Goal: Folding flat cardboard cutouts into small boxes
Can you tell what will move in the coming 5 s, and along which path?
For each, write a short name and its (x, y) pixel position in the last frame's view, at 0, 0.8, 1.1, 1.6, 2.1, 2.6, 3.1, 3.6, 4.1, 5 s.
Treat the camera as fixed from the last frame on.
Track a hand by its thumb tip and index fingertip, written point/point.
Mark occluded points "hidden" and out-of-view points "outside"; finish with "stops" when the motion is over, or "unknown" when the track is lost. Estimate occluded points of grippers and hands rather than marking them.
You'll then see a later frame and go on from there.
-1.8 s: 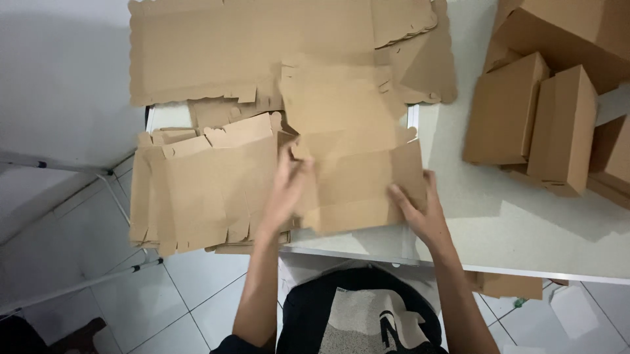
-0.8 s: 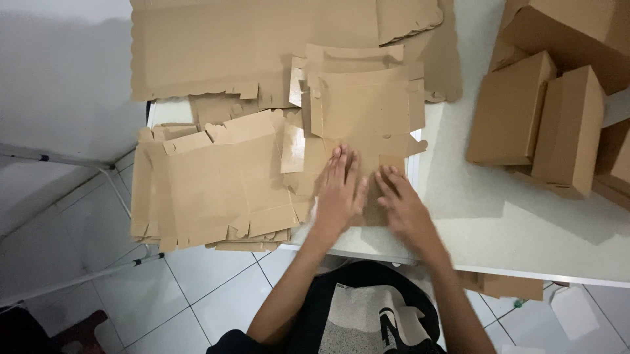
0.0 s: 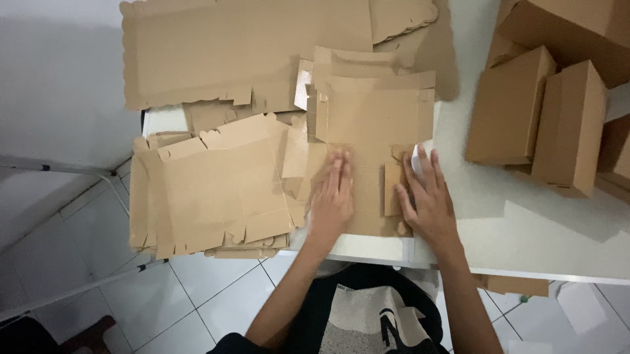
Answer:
left hand: (346, 181)/(348, 158) (348, 175)/(344, 153) (354, 174)/(344, 148) (337, 227)/(339, 195) (342, 217)/(339, 184) (344, 203)/(343, 183) (349, 212)/(346, 177) (352, 212)/(338, 179) (350, 206)/(333, 172) (358, 210)/(342, 189)
right hand: (398, 186)/(404, 158) (390, 174)/(396, 152) (394, 173)/(394, 158) (400, 240)/(398, 204) (412, 211)/(391, 199) (397, 210)/(389, 182) (396, 222)/(389, 183) (399, 224)/(399, 191) (430, 199)/(429, 196) (393, 228)/(400, 201)

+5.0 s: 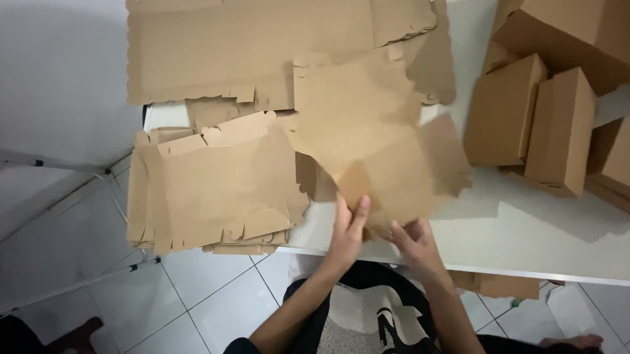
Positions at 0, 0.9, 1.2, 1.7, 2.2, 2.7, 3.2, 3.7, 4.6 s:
flat brown cardboard box cutout: (374, 149) (379, 161) (363, 155) (373, 167) (386, 163) (385, 180) (365, 156) (370, 145) (372, 136)
left hand: (360, 205)/(344, 186) (314, 197)/(319, 196) (336, 184)/(332, 186) (358, 200)/(347, 197) (393, 309)/(374, 306) (343, 175)/(354, 174) (318, 149)/(312, 147) (327, 171)/(339, 178) (325, 179)/(333, 211)
right hand: (392, 227)/(399, 201) (424, 213)/(421, 190) (480, 196)/(454, 209) (368, 225)/(374, 197) (396, 196)/(399, 187) (440, 199)/(437, 201) (432, 184)/(413, 190) (420, 184)/(403, 200) (417, 192)/(417, 215)

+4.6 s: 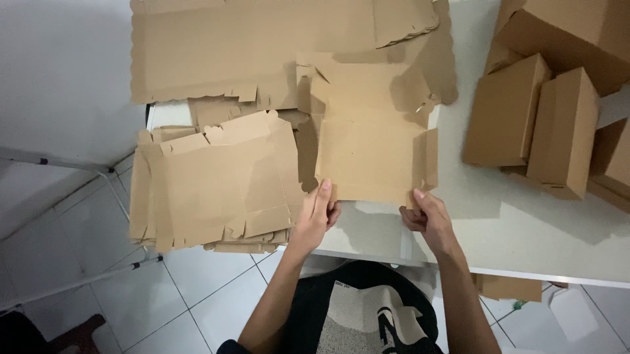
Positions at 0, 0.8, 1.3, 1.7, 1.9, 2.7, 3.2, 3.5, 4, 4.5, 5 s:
flat brown cardboard box cutout: (372, 135) (366, 151) (375, 144) (376, 144) (375, 146) (367, 142) (363, 139) (363, 137) (363, 137) (367, 139) (375, 151)
left hand: (325, 178)/(333, 209) (322, 183)/(332, 180) (335, 186)/(333, 218) (323, 183)/(324, 190) (357, 214)/(335, 187) (402, 213)/(392, 212) (400, 212)/(400, 210) (401, 212)/(406, 211) (402, 215)/(407, 206) (397, 211)/(401, 204) (409, 236)/(412, 241)
right hand: (417, 191)/(417, 214) (422, 192)/(404, 198) (424, 184)/(406, 184) (417, 195)/(427, 170) (437, 189)/(422, 188) (414, 199)/(417, 208) (404, 200)/(412, 216) (411, 194)/(416, 207) (406, 197)/(411, 210) (417, 197)/(418, 203) (418, 194)/(433, 170)

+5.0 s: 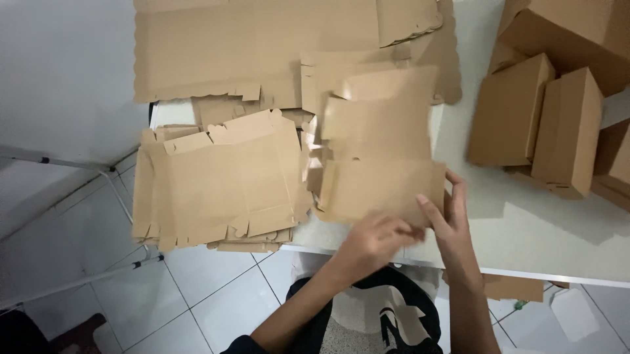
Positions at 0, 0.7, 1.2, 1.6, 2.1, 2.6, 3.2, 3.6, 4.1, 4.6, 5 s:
left hand: (413, 237)/(416, 241) (343, 213)/(354, 192) (345, 198)/(347, 186) (365, 205)/(364, 176) (361, 208)/(355, 184) (338, 212)/(330, 194) (353, 211)/(349, 189) (332, 207)/(330, 180) (344, 212)/(352, 192) (339, 205)/(346, 187) (348, 195)/(343, 161)
right hand: (423, 194)/(437, 171) (393, 245)/(390, 210) (419, 204)/(416, 190) (396, 203)/(395, 175) (411, 202)/(413, 175) (454, 202)/(459, 178) (421, 211)/(410, 189) (412, 221)/(410, 194) (395, 210)/(390, 189) (354, 203)/(355, 170) (350, 208)/(352, 171)

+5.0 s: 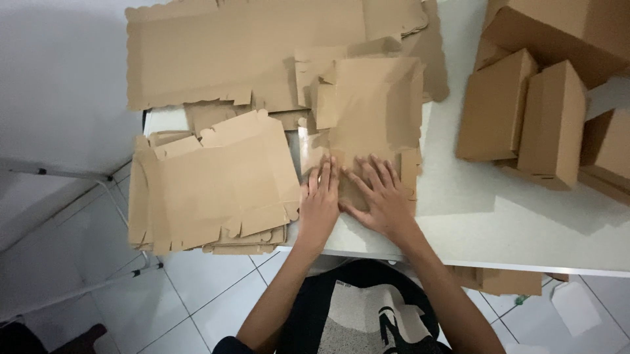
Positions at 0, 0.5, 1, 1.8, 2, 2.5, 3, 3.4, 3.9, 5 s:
flat brown cardboard box cutout: (371, 141) (374, 142) (377, 145) (378, 149) (378, 148) (378, 147) (378, 162) (367, 168) (371, 169) (381, 167)
left hand: (341, 194)/(334, 161) (331, 197)/(335, 165) (328, 219)/(338, 189) (344, 186)/(334, 151) (344, 180)/(341, 149) (346, 178)/(343, 146) (345, 170)/(351, 160) (337, 153)/(325, 128) (348, 167)/(354, 140) (350, 126)/(322, 110)
right hand: (343, 207)/(343, 170) (345, 211)/(347, 176) (345, 214)/(347, 177) (435, 179)/(448, 149) (410, 176)/(410, 152) (399, 187)/(411, 146) (422, 180)/(416, 163) (404, 164)/(409, 136) (395, 175)/(397, 141) (408, 146)/(447, 111)

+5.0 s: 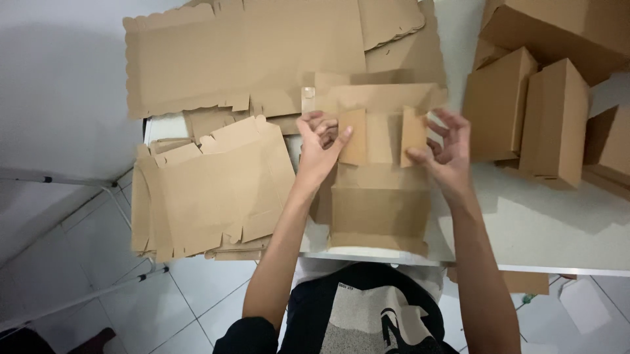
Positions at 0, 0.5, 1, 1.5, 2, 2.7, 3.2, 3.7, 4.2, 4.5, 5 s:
flat brown cardboard box cutout: (381, 171) (379, 176) (377, 178) (377, 177) (375, 174) (373, 195) (383, 201) (382, 203) (392, 204) (366, 170) (362, 182)
left hand: (348, 131)/(320, 114) (352, 150)/(352, 129) (356, 157)/(349, 130) (356, 159)/(348, 117) (348, 125)/(331, 93) (327, 153)/(341, 144) (370, 180)/(374, 160) (336, 178)/(340, 158) (354, 171)/(352, 145) (322, 157)/(327, 137) (323, 173)/(317, 173)
right hand: (407, 150)/(446, 113) (393, 157)/(411, 118) (394, 153)/(397, 118) (388, 165)/(402, 114) (416, 124)/(432, 90) (430, 164)/(399, 138) (375, 168)/(384, 139) (392, 173)/(403, 146) (399, 177)/(397, 148) (399, 192)/(400, 178) (341, 235)/(338, 178)

